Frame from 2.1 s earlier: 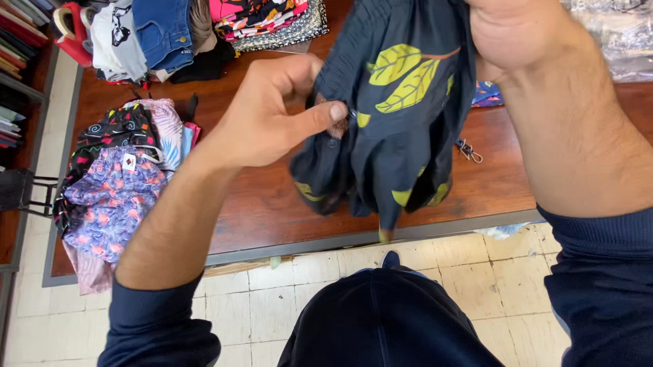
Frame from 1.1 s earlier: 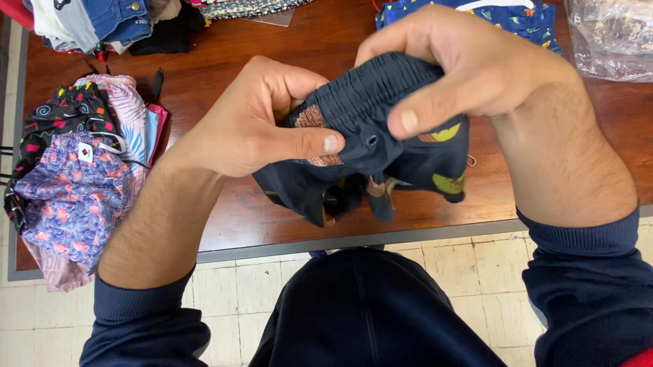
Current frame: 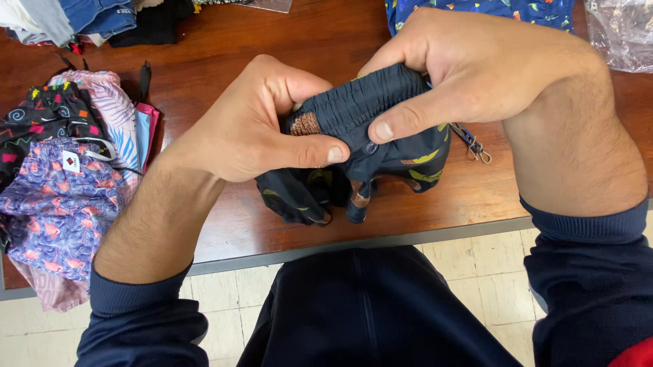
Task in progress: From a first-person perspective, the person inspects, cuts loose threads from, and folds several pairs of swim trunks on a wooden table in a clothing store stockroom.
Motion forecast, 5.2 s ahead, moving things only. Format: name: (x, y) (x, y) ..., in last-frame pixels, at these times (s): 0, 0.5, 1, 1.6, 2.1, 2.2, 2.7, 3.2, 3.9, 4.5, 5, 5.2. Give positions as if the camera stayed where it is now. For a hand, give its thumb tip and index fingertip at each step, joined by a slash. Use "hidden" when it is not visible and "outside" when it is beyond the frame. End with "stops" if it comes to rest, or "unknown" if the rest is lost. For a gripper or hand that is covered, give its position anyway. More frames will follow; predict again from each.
dark kiwi-print swim trunks: (357, 138) (340, 163) (303, 163) (318, 171) (331, 179) (328, 181) (327, 185) (335, 185) (330, 190) (333, 191) (341, 194) (343, 198)
blue thread snips: (464, 136) (463, 133) (461, 130) (450, 141) (404, 121) (394, 137) (362, 151) (359, 157) (369, 160) (405, 154) (405, 141) (390, 164)
left hand: (348, 156)/(352, 150) (357, 151)/(355, 146) (306, 115)/(300, 131) (322, 135)/(317, 142) (336, 161)/(327, 159) (337, 165)/(326, 161) (342, 176)/(331, 165) (350, 177)/(341, 167) (353, 188)/(352, 180) (353, 185)/(343, 189) (343, 198)/(355, 199) (344, 201)/(358, 204)
right hand: (376, 140)/(365, 133) (349, 148)/(338, 135) (454, 159)/(468, 131) (443, 152)/(439, 151) (406, 139)/(385, 134) (390, 144)/(371, 140) (370, 170)/(362, 140) (374, 170)/(373, 149) (383, 170)/(369, 148) (350, 180)/(345, 164) (403, 176)/(375, 144) (401, 180)/(368, 162)

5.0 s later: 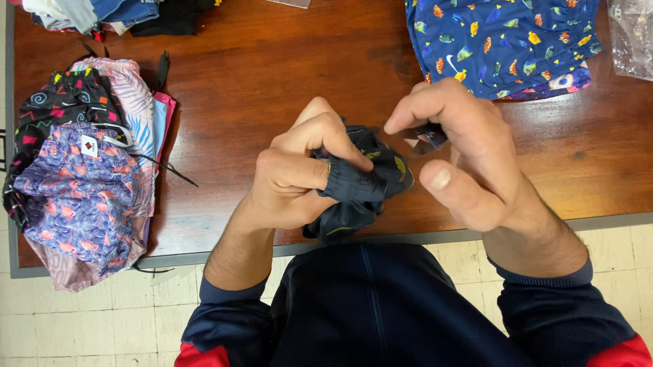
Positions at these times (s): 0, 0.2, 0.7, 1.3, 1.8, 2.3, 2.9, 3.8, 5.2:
dark kiwi-print swim trunks: (359, 183) (361, 188) (356, 179) (363, 170) (359, 174) (363, 188) (347, 187) (352, 198) (358, 219)
blue thread snips: (423, 136) (406, 158) (431, 143) (452, 114) (451, 130) (442, 142) (412, 154) (439, 130) hidden
left hand: (361, 188)/(372, 190) (362, 191)/(375, 195) (365, 155)/(365, 144) (356, 187)/(369, 156) (345, 179)/(363, 174) (357, 195)/(370, 184) (363, 160)/(358, 151) (364, 174)/(362, 168) (406, 240)/(391, 238)
right hand: (425, 167)/(396, 136) (423, 171)/(387, 154) (379, 138)/(398, 139) (401, 106)/(420, 115) (398, 116)/(420, 129) (389, 135)/(407, 144) (371, 147)/(377, 148) (423, 144)/(408, 129) (470, 144)/(472, 144)

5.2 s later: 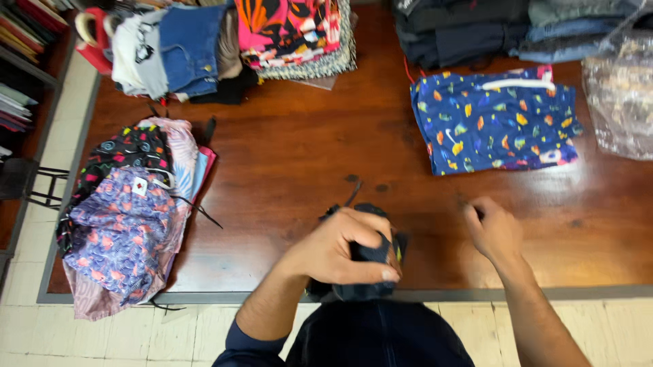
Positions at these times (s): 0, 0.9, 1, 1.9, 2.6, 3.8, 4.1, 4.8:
dark kiwi-print swim trunks: (362, 255) (388, 312) (391, 322) outside outside (351, 200) (353, 198) (381, 204)
left hand: (401, 275)/(389, 273) outside outside outside outside (174, 157)/(199, 161) (233, 176)/(211, 167) (254, 179)/(265, 177)
right hand: (470, 208)/(473, 209) (454, 357)/(444, 346) (449, 362)/(450, 352) (503, 366)/(571, 351) (454, 283)/(439, 295) (560, 190)/(594, 177) (525, 212)/(500, 152) (492, 148)/(488, 125)

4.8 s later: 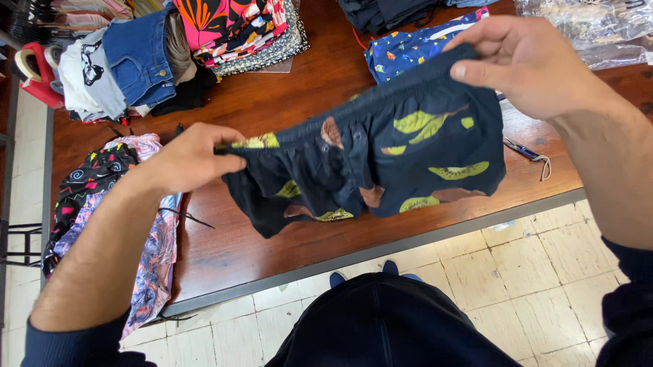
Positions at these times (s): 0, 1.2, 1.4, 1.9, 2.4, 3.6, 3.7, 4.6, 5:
dark kiwi-print swim trunks: (367, 153) (353, 204) (346, 190) (350, 186) (350, 190) (422, 189) (425, 183) (444, 78) (444, 78)
left hand: (239, 161)/(249, 159) (294, 230)/(289, 225) (276, 196)/(279, 193) (360, 208)/(338, 179) (318, 221)/(302, 203) (438, 169)/(419, 138) (444, 155)/(422, 125) (383, 139)/(380, 125) (400, 210)/(397, 198)
right hand: (457, 71)/(448, 51) (352, 164)/(347, 144) (377, 147)/(384, 130) (364, 181)/(366, 152) (398, 174)/(429, 154) (481, 155)/(451, 157) (484, 158)/(449, 168) (521, 81)/(522, 76) (404, 211)/(398, 208)

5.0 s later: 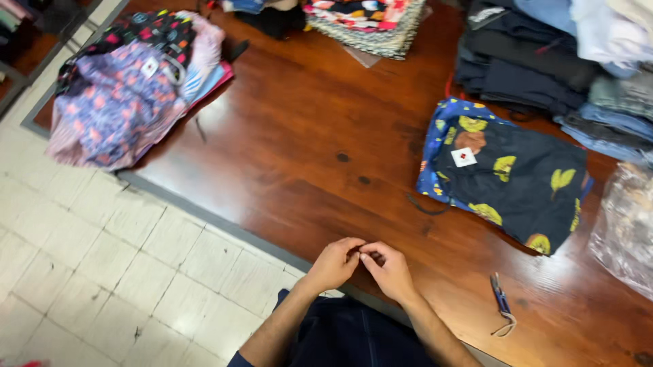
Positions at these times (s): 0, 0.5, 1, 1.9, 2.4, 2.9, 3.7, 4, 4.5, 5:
purple flamingo-print swim trunks: (117, 102) (117, 102) (117, 102) (156, 168) (166, 214) (162, 253) (271, 252) (301, 241) (320, 244) (348, 174)
left hand: (359, 251)/(366, 239) (234, 273)/(238, 261) (176, 227)/(181, 218) (152, 205)/(164, 188) (143, 189)/(155, 150) (122, 255)/(128, 229) (221, 202)/(199, 184) (250, 187)/(233, 164) (301, 201)/(271, 187) (243, 101)/(221, 103)
right hand: (361, 254)/(359, 248) (241, 266)/(239, 259) (228, 221)/(227, 217) (197, 151)/(189, 157) (138, 244)/(152, 213) (179, 269)/(200, 242) (326, 296)/(338, 283) (344, 262)/(363, 255) (350, 217)/(358, 206) (455, 212)/(460, 211)

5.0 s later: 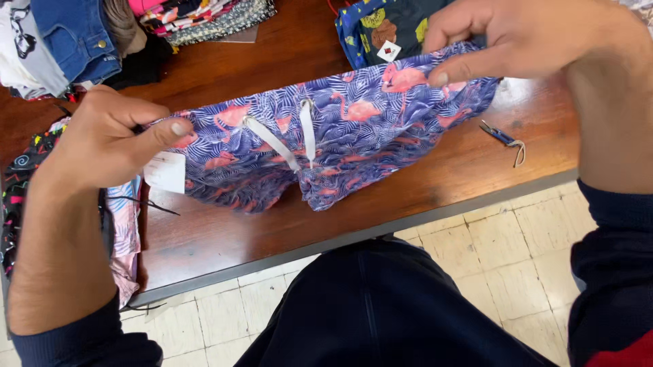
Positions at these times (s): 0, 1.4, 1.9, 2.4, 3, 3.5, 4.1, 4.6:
purple flamingo-print swim trunks: (326, 133) (309, 104) (302, 137) (312, 141) (322, 112) (307, 108) (291, 111) (294, 140)
left hand: (194, 134)/(176, 151) (272, 150)/(257, 166) (318, 198)/(296, 185) (308, 193)/(293, 179) (189, 181)/(178, 178) (179, 158)/(160, 124) (204, 230)/(178, 198) (222, 247)/(194, 228)
right hand: (437, 87)/(439, 85) (365, 101)/(367, 95) (362, 162)/(361, 160) (399, 158)/(408, 148) (487, 56)/(484, 37) (461, 34)/(451, 8) (429, 108)/(435, 93) (426, 146)/(432, 145)

